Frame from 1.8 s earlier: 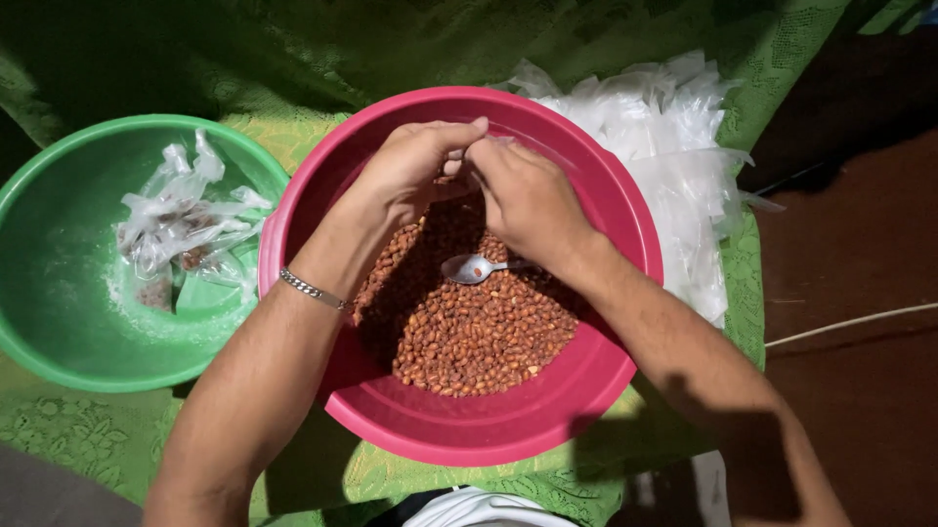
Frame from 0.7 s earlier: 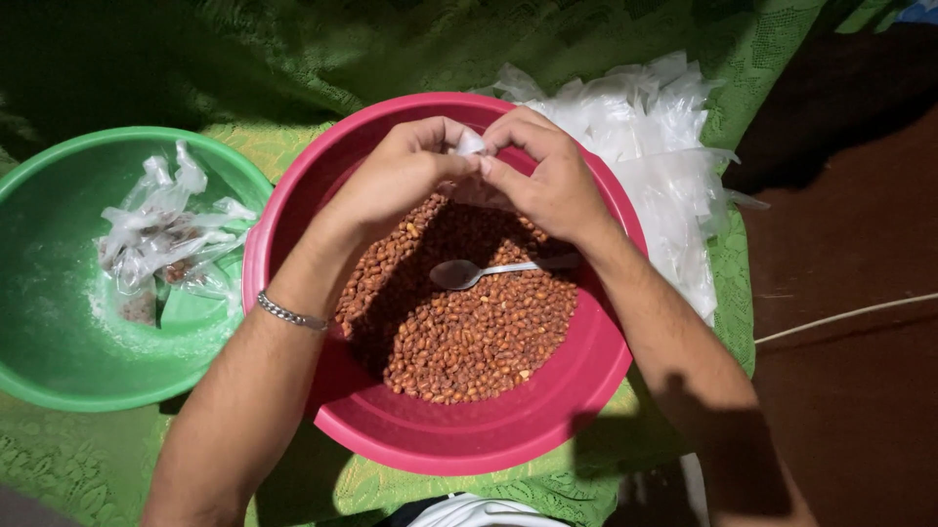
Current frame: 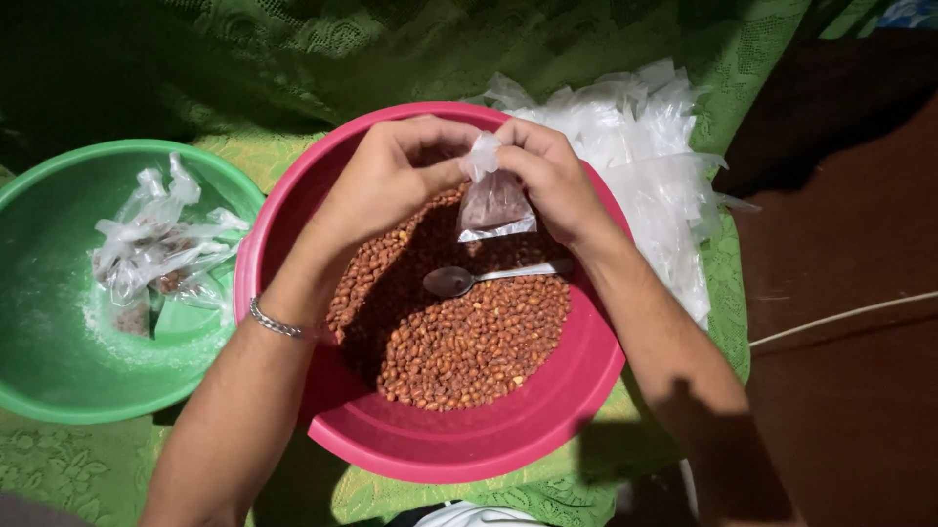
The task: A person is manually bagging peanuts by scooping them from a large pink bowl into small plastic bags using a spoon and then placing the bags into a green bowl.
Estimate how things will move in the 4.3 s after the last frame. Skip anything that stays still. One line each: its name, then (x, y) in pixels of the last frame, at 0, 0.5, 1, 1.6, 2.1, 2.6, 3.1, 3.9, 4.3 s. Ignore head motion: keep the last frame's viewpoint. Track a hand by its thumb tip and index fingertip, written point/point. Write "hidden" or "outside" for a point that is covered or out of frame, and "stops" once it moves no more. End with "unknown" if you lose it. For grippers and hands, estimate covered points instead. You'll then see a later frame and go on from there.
small plastic bag of peanuts: (492, 196) (487, 199) (482, 190) (466, 189) (435, 164) (270, 225) (102, 288) stops
left hand: (478, 171)/(491, 140) (476, 157)/(476, 149) (432, 132)/(428, 131) (431, 134)/(426, 129) (439, 150)/(428, 138) unknown
right hand: (485, 159)/(486, 166) (486, 159)/(484, 166) (481, 171)/(491, 175) (473, 176)/(479, 181) (469, 175)/(465, 163) (485, 251)/(493, 249) (485, 246)/(497, 233) (670, 170)/(653, 161) (682, 118)/(684, 123)

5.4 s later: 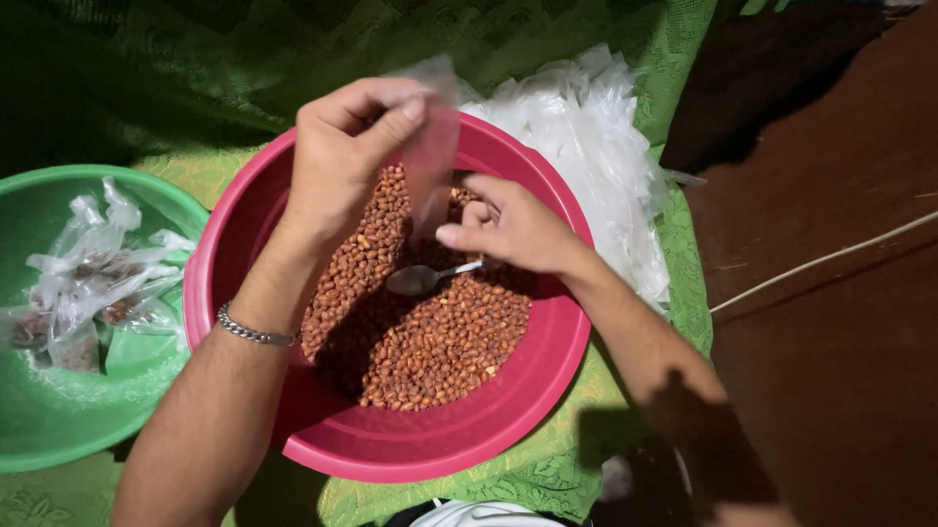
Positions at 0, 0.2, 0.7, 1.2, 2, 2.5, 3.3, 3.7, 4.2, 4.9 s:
metal spoon: (441, 274) (441, 274) (441, 274) (441, 274) (441, 275) (463, 231) (439, 314) (487, 268) (540, 208) (537, 218)
small plastic bag of peanuts: (431, 146) (467, 193) (451, 163) (439, 170) (431, 184) (408, 180) (404, 197) (431, 192) (396, 202) (426, 239)
left hand: (422, 111)/(428, 100) (462, 187)/(472, 174) (449, 127)/(460, 136) (437, 126)/(437, 120) (431, 194)/(428, 186) (427, 167)/(398, 177) (428, 191)/(427, 183) (436, 206)/(428, 198) (457, 224)/(452, 221) (446, 237)/(459, 236)
right hand: (445, 238)/(431, 188) (466, 186)/(442, 186) (466, 193)/(469, 175) (438, 249)/(436, 206) (463, 279)/(465, 267) (493, 242)/(485, 235) (451, 307)/(457, 303) (518, 281)/(527, 274) (563, 211)/(588, 215) (565, 219)/(580, 215)

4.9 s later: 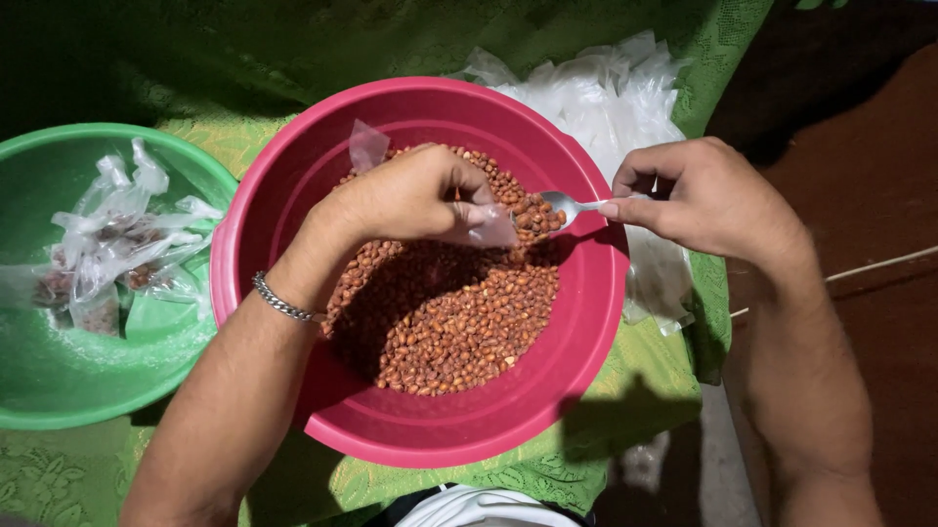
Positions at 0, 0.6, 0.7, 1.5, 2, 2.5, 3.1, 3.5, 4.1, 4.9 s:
metal spoon: (575, 208) (570, 220) (569, 222) (556, 226) (557, 230) (556, 228) (547, 213) (547, 213) (544, 206) (565, 183)
small plastic bag of peanuts: (457, 222) (444, 241) (443, 243) (449, 242) (451, 231) (450, 225) (450, 226) (445, 232) (454, 227) (454, 220)
left hand: (478, 222)/(492, 221) (477, 232)/(474, 242) (474, 232)/(476, 242) (489, 230)/(476, 228) (493, 223)/(485, 219) (497, 223)/(498, 221) (482, 195)/(477, 212) (493, 202)/(483, 210) (503, 196)/(495, 201) (499, 193)/(495, 197)
right hand: (603, 211)/(619, 209) (596, 222)/(610, 222) (593, 225)/(610, 224) (589, 227)/(595, 220) (583, 230)/(596, 228) (584, 229)/(595, 226) (578, 216)/(583, 212) (576, 213)/(588, 214) (559, 207)/(577, 200) (591, 169)/(599, 174)

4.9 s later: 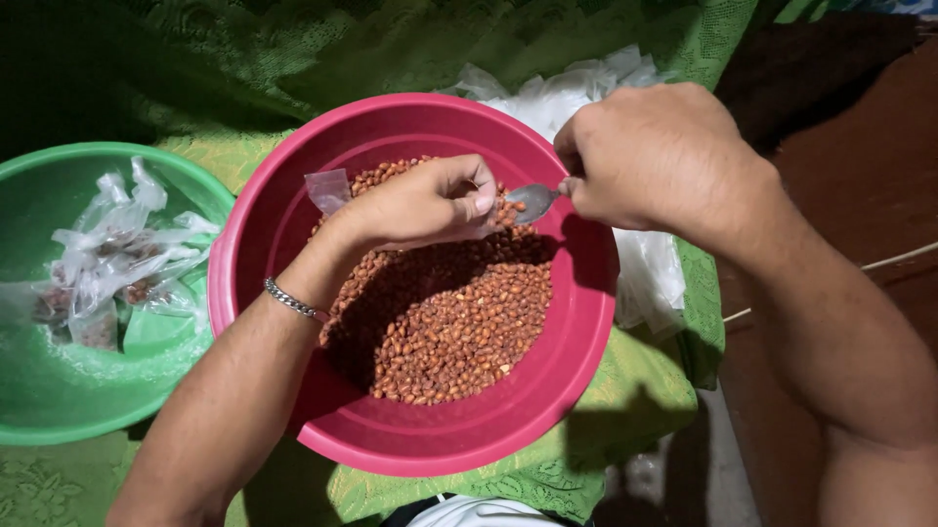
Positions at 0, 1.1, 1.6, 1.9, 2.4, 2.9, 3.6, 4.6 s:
metal spoon: (553, 195) (596, 98) (500, 261) (456, 269) stops
small plastic bag of peanuts: (447, 231) (454, 171) (417, 142) (417, 138) (438, 150) (435, 169) (437, 156) (451, 198)
left hand: (490, 204)/(487, 209) (471, 132)/(469, 132) (400, 72)/(401, 71) (394, 72)/(393, 69) (425, 78)/(475, 133) (453, 130)/(451, 163) (425, 139)/(429, 158) (464, 199)/(449, 193)
right hand: (578, 180)/(586, 185) (606, 107)/(650, 97) (517, 248)/(521, 253) (440, 203)/(440, 155) (444, 118)/(433, 115) (515, 68)/(502, 63) (442, 158)/(441, 162) (453, 155)/(445, 147)

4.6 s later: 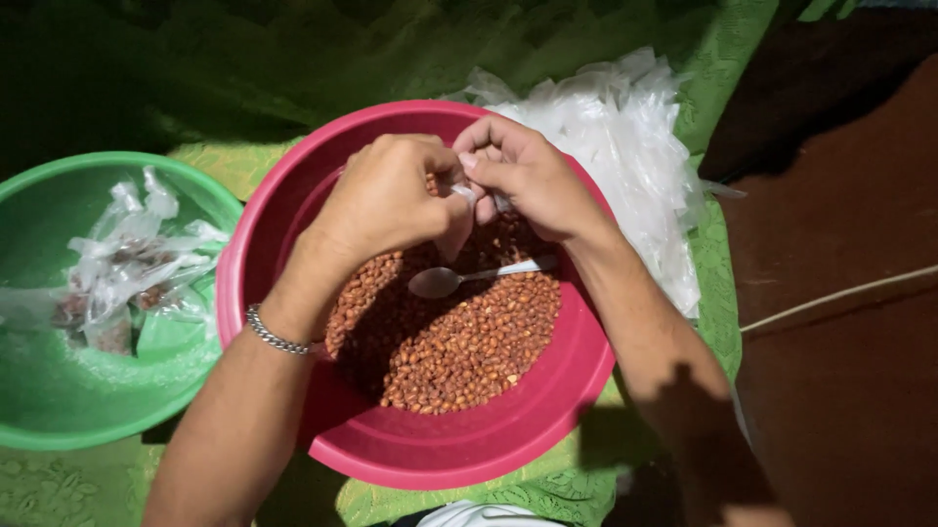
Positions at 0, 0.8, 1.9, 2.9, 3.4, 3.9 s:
small plastic bag of peanuts: (459, 205) (444, 171) (473, 183) (464, 195) (217, 118) hidden
left hand: (472, 207)/(457, 201) (444, 126)/(447, 136) (436, 129)/(475, 128) (425, 118)/(421, 113) (168, 103)/(176, 110) unknown
right hand: (461, 162)/(453, 153) (451, 160)/(434, 153) (482, 141)/(489, 145) (455, 175)/(471, 180) (453, 180)/(457, 185) (463, 252)/(471, 250)

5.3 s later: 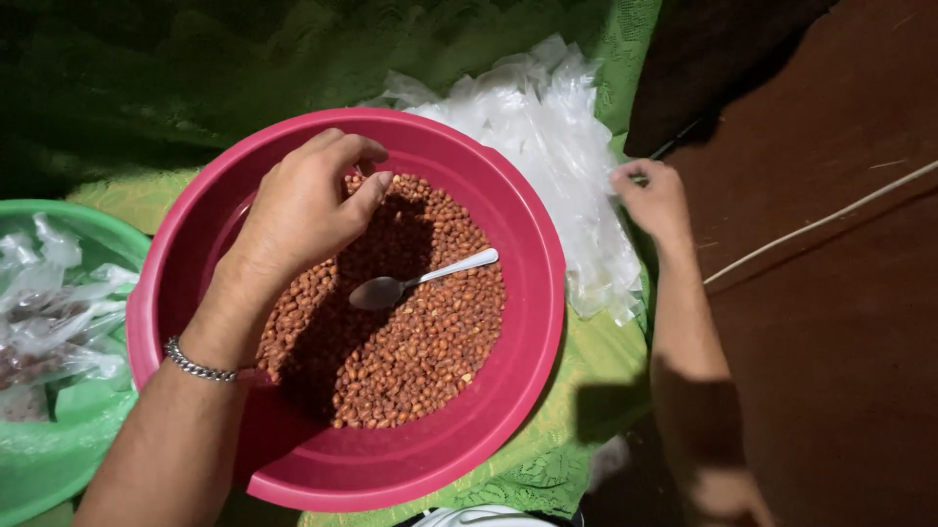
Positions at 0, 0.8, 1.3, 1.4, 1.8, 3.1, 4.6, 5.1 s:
metal spoon: (409, 284) (409, 284) (409, 284) (409, 284) (402, 286) (433, 185) (449, 285) (441, 328)
empty clear plastic bag: hidden (622, 112) (391, 285) (378, 275) (280, 188) (358, 212) stops
left hand: (382, 184)/(386, 161) (385, 175)/(384, 158) (442, 237)/(437, 201) (417, 232)/(399, 221) (293, 129)/(280, 127) (367, 215)/(371, 143) (364, 167)/(359, 162) (375, 172)/(369, 183)
right hand: (611, 180)/(617, 175) (659, 107)/(658, 107) (432, 223)/(433, 213) (400, 208)/(401, 197) (426, 258)/(427, 276) (429, 203)/(428, 200) (456, 287)/(454, 285) (445, 325)/(450, 330)

